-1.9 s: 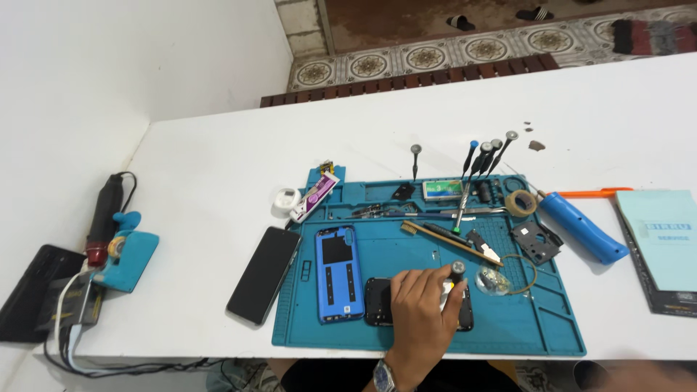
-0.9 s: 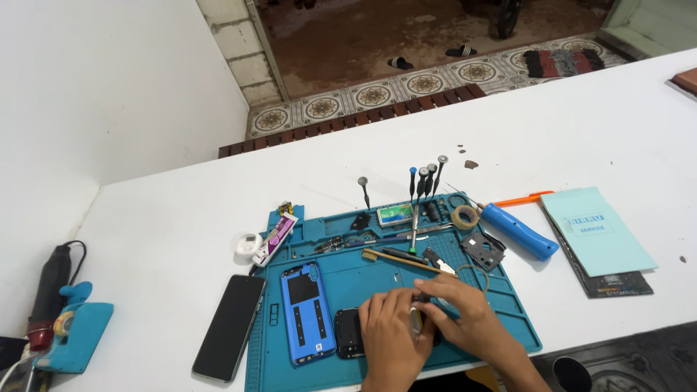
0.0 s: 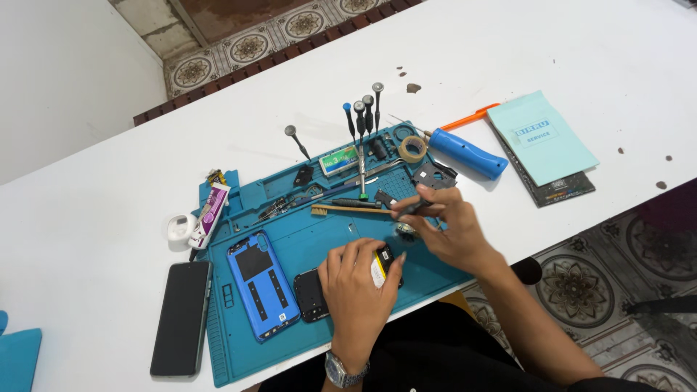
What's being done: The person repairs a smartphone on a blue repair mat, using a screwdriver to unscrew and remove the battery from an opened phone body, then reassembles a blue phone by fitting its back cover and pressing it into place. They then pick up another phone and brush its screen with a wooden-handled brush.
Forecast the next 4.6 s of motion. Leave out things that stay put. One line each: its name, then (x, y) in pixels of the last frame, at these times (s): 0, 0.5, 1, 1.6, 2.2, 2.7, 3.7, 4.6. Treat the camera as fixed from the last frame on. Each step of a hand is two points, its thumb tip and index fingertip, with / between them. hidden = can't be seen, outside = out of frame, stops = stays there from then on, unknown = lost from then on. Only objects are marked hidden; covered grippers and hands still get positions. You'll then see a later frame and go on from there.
black precision screwdriver with silver cap: (419, 209) (417, 208) (417, 221) (419, 224) (422, 222) (420, 223) (420, 225) (413, 226)
left hand: (403, 259)/(383, 245) (396, 251)/(377, 231) (393, 250)/(384, 248) (391, 248)/(378, 251) (391, 248)/(378, 253) (392, 249)/(378, 254) (396, 251)/(381, 256) (401, 254)/(384, 254)
right hand: (407, 219)/(416, 189) (411, 217)/(422, 188) (421, 225)/(432, 194) (423, 226)/(438, 196) (427, 222)/(443, 194) (424, 225)/(439, 196) (423, 227)/(437, 197) (418, 236)/(434, 196)

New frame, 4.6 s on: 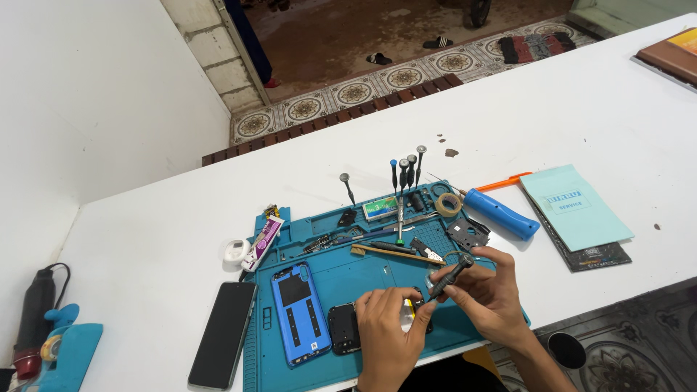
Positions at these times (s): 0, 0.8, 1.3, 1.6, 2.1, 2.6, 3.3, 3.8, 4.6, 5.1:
black precision screwdriver with silver cap: (448, 279) (437, 276) (438, 279) (435, 287) (431, 283) (430, 284) (434, 287) (460, 263) (442, 297) (443, 302)
left hand: (435, 303)/(418, 301) (427, 332)/(413, 334) (415, 324)/(411, 327) (413, 325)/(409, 327) (418, 326)/(409, 328) (421, 326)/(409, 328) (422, 330)/(410, 332) (422, 330)/(411, 332) (425, 334)/(414, 325) (425, 335)/(416, 331)
right hand: (452, 289)/(470, 252) (437, 291)/(449, 265) (436, 294)/(444, 270) (432, 302)/(438, 277) (434, 296)/(436, 275) (430, 302)/(433, 275) (430, 302)/(441, 275) (455, 272)/(471, 249) (448, 302)/(463, 269) (448, 307)/(462, 274)

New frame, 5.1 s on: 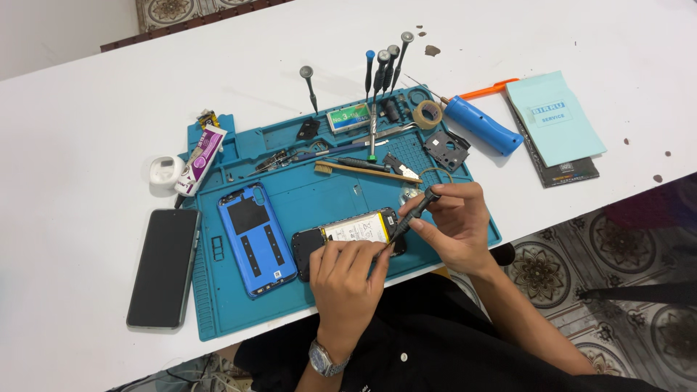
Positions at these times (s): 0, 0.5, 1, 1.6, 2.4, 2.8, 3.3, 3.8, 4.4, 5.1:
black precision screwdriver with silver cap: (411, 218) (410, 223) (361, 221) (343, 212) (339, 214) (336, 214) (333, 207) (328, 205) (333, 203) (326, 212)
left hand: (389, 251)/(380, 248) (398, 255)/(379, 244) (439, 311)/(391, 308) (439, 302)/(397, 304) (429, 292)/(393, 306) (428, 292)/(392, 305) (377, 273)/(348, 255) (346, 261)/(317, 231) (336, 257)/(310, 233) (337, 256)/(310, 232)
right hand: (415, 223)/(435, 189) (414, 227)/(434, 196) (366, 230)/(383, 205) (346, 220)/(353, 201) (343, 223)/(351, 204) (339, 225)/(346, 205) (333, 225)/(336, 191) (328, 226)/(332, 186) (330, 224)/(339, 187) (330, 231)/(332, 199)

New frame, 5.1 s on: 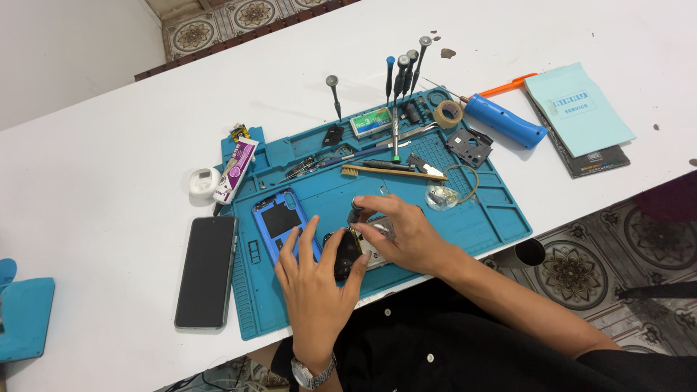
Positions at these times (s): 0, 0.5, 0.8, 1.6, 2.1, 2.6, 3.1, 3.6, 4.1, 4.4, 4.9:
black precision screwdriver with silver cap: (355, 213) (356, 214) (355, 219) (357, 213) (354, 218) (351, 226) (353, 226) (359, 219) (454, 180) (461, 170) (451, 175)
right hand: (359, 232)/(361, 200) (360, 231)/(362, 202) (359, 234)/(360, 206) (359, 231)/(362, 199) (358, 234)/(357, 204) (357, 238)/(354, 212) (360, 237)/(357, 213) (361, 231)/(363, 208) (446, 194)/(459, 167) (458, 180)/(478, 154) (448, 182)/(469, 158)

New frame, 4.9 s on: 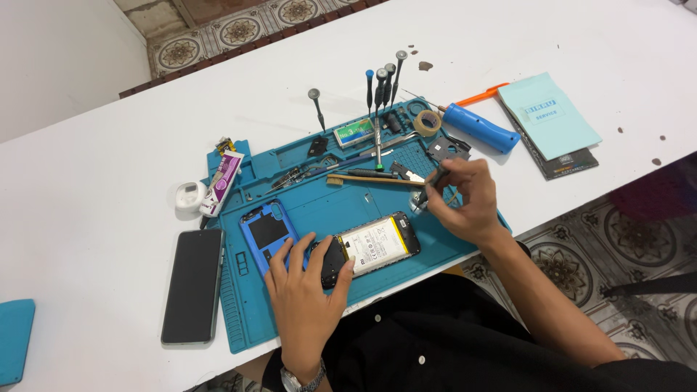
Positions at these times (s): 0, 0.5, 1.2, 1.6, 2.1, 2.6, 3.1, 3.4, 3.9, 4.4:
black precision screwdriver with silver cap: (432, 182) (433, 184) (368, 249) (365, 253) (366, 253) (366, 254) (365, 254) (365, 254) (364, 256) (365, 263)
left hand: (351, 263)/(326, 242) (350, 264)/(326, 242) (347, 275)/(337, 262) (344, 273)/(338, 265) (343, 274)/(335, 269) (343, 274)/(336, 268) (344, 274)/(335, 269) (343, 274)/(334, 269) (347, 274)/(329, 262) (311, 274)/(303, 245)
right hand: (430, 188)/(448, 165) (428, 190)/(446, 167) (379, 258)/(390, 234) (375, 262)/(384, 237) (375, 262)/(385, 236) (374, 262)/(382, 237) (373, 263)/(382, 239) (373, 263)/(383, 240) (372, 266)/(381, 241) (370, 275)/(376, 250)

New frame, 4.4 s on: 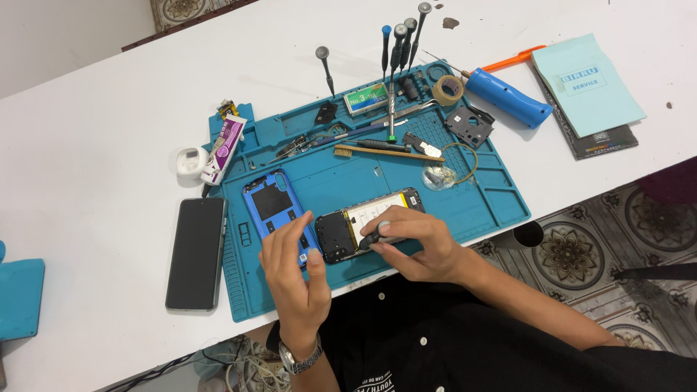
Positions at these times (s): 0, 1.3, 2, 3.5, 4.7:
black precision screwdriver with silver cap: (371, 237) (367, 244) (349, 244) (434, 175) (459, 155)
left hand: (315, 246)/(308, 215) (317, 245)/(320, 221) (319, 242)/(321, 221) (318, 237)/(315, 216) (339, 234)/(326, 217)
right hand: (377, 249)/(384, 225) (370, 257)/(363, 243) (360, 277)/(350, 245) (427, 189)/(450, 167) (454, 165)/(483, 138)

